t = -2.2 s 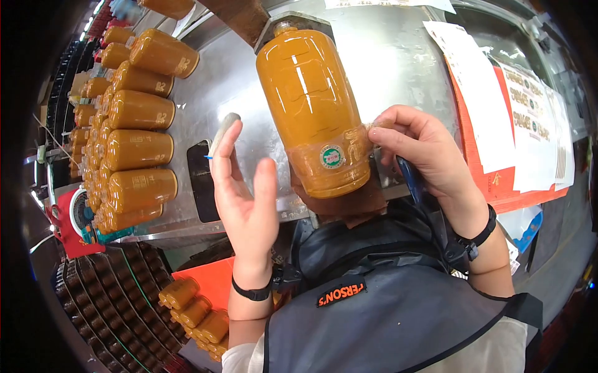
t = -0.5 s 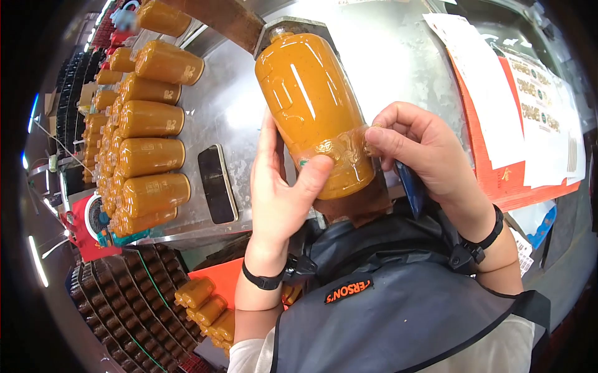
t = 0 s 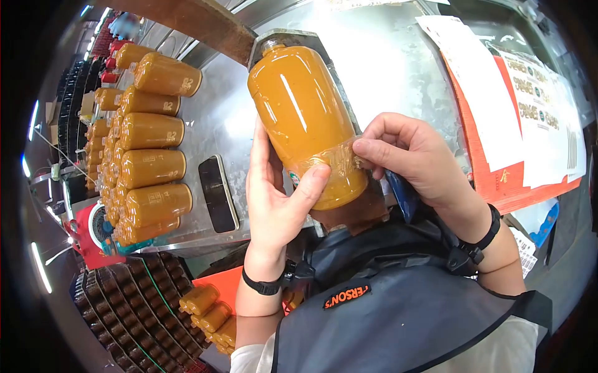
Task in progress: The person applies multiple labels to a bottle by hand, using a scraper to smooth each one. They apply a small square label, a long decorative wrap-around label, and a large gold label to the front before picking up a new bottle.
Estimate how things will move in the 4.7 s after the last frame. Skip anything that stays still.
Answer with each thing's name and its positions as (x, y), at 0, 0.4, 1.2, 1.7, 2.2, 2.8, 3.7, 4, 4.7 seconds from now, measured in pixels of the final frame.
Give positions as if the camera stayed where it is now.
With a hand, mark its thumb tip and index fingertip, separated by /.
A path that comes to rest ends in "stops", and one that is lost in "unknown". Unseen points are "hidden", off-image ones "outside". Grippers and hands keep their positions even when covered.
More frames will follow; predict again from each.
blue plastic scraper: (402, 194) (400, 195) (400, 195) (401, 195) (366, 153) (374, 153) (342, 222) (339, 234) (370, 90)
gold wrap-around label with green emblem: (327, 163) (326, 163) (326, 164) (327, 163) (323, 169) (325, 164) (320, 170) (318, 172) (314, 171)
left hand: (325, 166)/(273, 110) (322, 167)/(278, 110) (319, 164)/(279, 111) (318, 164)/(280, 112) (308, 159)/(288, 116) (311, 162)/(282, 114) (335, 189)/(246, 123) (341, 190)/(247, 121) (333, 188)/(247, 126)
right hand: (361, 146)/(361, 152) (360, 147)/(360, 153) (359, 147)/(359, 154) (362, 147)/(362, 153) (372, 157)/(363, 125) (386, 141)/(382, 127) (371, 238)/(338, 240) (367, 245)/(332, 244) (361, 126)/(357, 104)

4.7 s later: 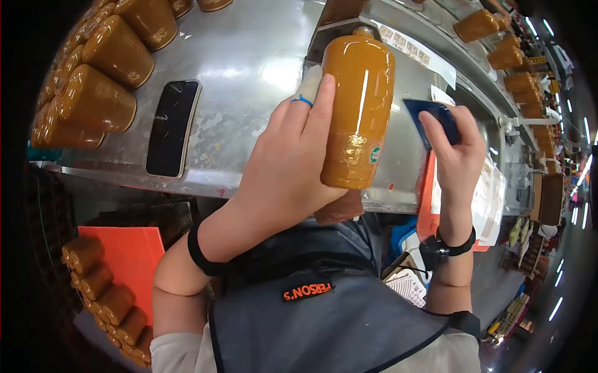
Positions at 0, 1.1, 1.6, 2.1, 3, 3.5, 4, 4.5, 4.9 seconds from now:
blue plastic scraper: (432, 121) (427, 162) (398, 167) (433, 104) (397, 128) (392, 128) (367, 187) (377, 151) (432, 108)
gold wrap-around label with green emblem: (355, 150) (349, 147) (346, 146) (351, 148) (354, 149) (350, 148) (350, 146) (341, 146) (352, 149)
left hand: (345, 174)/(328, 74) (347, 153)/(310, 86) (340, 160)/(308, 85) (340, 178)/(318, 77) (339, 178)/(322, 83) (337, 179)/(317, 83) (339, 178)/(319, 78) (339, 180)/(324, 79) (344, 184)/(318, 80)
right hand: (408, 138)/(411, 122) (421, 164)/(426, 149) (397, 162)/(401, 143) (413, 128)/(411, 109) (394, 163)/(375, 135) (398, 134)/(395, 113) (393, 159)/(382, 143) (398, 132)/(394, 112) (418, 135)/(416, 105)

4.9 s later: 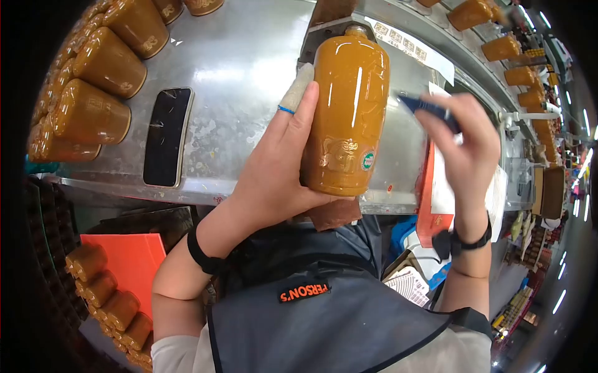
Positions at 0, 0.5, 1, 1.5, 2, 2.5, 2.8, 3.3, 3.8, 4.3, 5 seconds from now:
blue plastic scraper: (430, 112) (369, 169) (427, 137) (420, 155) (412, 161) (364, 188) (372, 181) (387, 158) (401, 173) (404, 186) (402, 141)
left hand: (341, 191)/(311, 86) (332, 186)/(305, 81) (343, 186)/(306, 84) (352, 166)/(311, 80) (350, 160)/(315, 74) (353, 195)/(319, 76) (356, 198)/(320, 80) (358, 195)/(318, 80) (352, 203)/(315, 81) (345, 200)/(311, 82) (333, 193)/(302, 110)
right hand: (416, 140)/(413, 110) (386, 191)/(373, 169) (419, 151)/(423, 127) (414, 162)/(426, 140) (408, 166)/(411, 146) (377, 200)/(371, 174) (383, 194)/(373, 169) (396, 182)/(384, 155) (393, 169)/(399, 155) (398, 182)/(401, 170) (405, 148)/(404, 126)

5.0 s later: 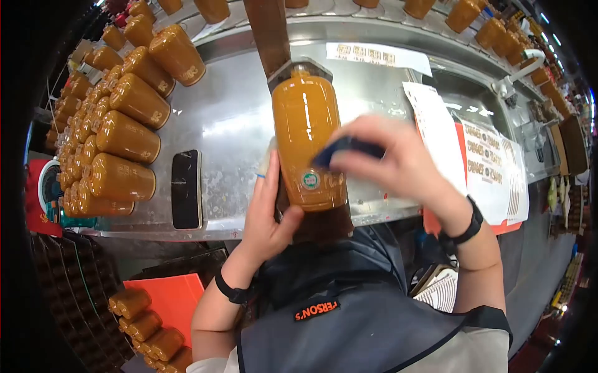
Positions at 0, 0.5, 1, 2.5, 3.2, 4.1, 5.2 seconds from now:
blue plastic scraper: (346, 151) (324, 205) (521, 153) (520, 199) (523, 196) (572, 157) (527, 92)
thin gold decal strip: hidden hidden (519, 173) (522, 182) (522, 180) (563, 140) (449, 224)
left hand: (310, 210)/(271, 150) (308, 215)/(272, 163) (301, 213)/(263, 163) unknown
right hand: (352, 156)/(342, 138) (339, 186)/(334, 164) (523, 133)/(516, 135) (519, 182)/(520, 180) (520, 179)/(521, 179) (554, 119)/(540, 103) (505, 67)/(496, 57)

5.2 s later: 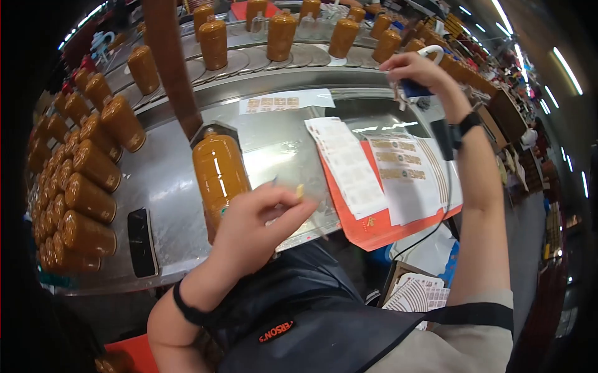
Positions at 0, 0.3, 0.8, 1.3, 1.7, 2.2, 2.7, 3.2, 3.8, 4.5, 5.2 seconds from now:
amber ceramic bottle: (222, 186) (222, 186) (222, 186) (222, 186) (222, 186) (222, 186) (222, 186) (222, 186) (210, 193) (206, 195) (214, 190)
blue plastic scraper: (415, 89) (392, 125) (342, 212) (284, 240) (282, 246) (280, 247) (279, 248) (275, 249) (284, 239) stops
gold wrap-around label with green emblem: (231, 210) (231, 210) (231, 210) (231, 210) (231, 210) (231, 210) (231, 210) (231, 210) (216, 213) (215, 214) (225, 211)
thin gold decal strip: (312, 216) (252, 256) (261, 231) (242, 251) (239, 233) (238, 232) (238, 232) (238, 234) (249, 231) (258, 229) (239, 234)
left hand: (306, 211)/(307, 208) (246, 261)/(251, 250) (261, 247)/(264, 236) (227, 261)/(225, 255) (221, 245)/(217, 243) (222, 240)/(219, 241) (223, 239)/(218, 241) (217, 236)/(203, 218) (234, 241)/(192, 199) (218, 255)/(217, 237) (217, 263)/(213, 247)
right hand: (388, 76)/(380, 70) (379, 115)/(379, 110) (312, 204)/(296, 174) (260, 253)/(259, 249) (254, 230)/(259, 227) (253, 228)/(261, 227) (252, 229)/(262, 228) (251, 229)/(263, 228) (260, 222)/(262, 218) (257, 223)/(260, 220) (258, 225)/(262, 227)

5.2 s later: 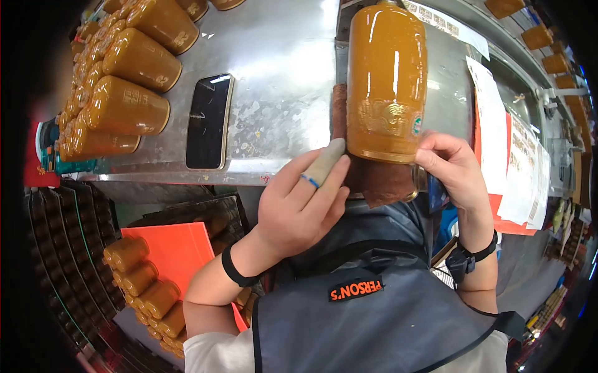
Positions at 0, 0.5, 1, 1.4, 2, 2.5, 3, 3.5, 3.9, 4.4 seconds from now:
blue plastic scraper: (436, 192) (437, 195) (436, 198) (442, 202) (445, 202) (439, 198) (440, 195) (437, 196) (449, 206) (450, 200)
thin gold decal strip: (389, 157) (394, 155) (391, 157) (397, 159) (392, 159) (384, 159) (384, 158) (392, 156) (402, 160) (396, 159)
left hand: (341, 187)/(349, 163) (384, 192)/(402, 178) (390, 186)/(410, 172) (384, 160)/(384, 97) (377, 157)/(359, 96) (364, 172)/(356, 128) (377, 188)/(402, 179) (394, 189)/(414, 173) (388, 156)/(401, 105) (378, 159)/(371, 99)
right hand: (414, 155)/(413, 159) (412, 155)/(414, 161) (410, 156)/(412, 160) (417, 163)/(420, 164) (419, 160)/(424, 161) (413, 160)/(422, 163) (414, 156)/(419, 162) (411, 158)/(419, 164) (424, 168)/(432, 169) (425, 160)/(427, 162)

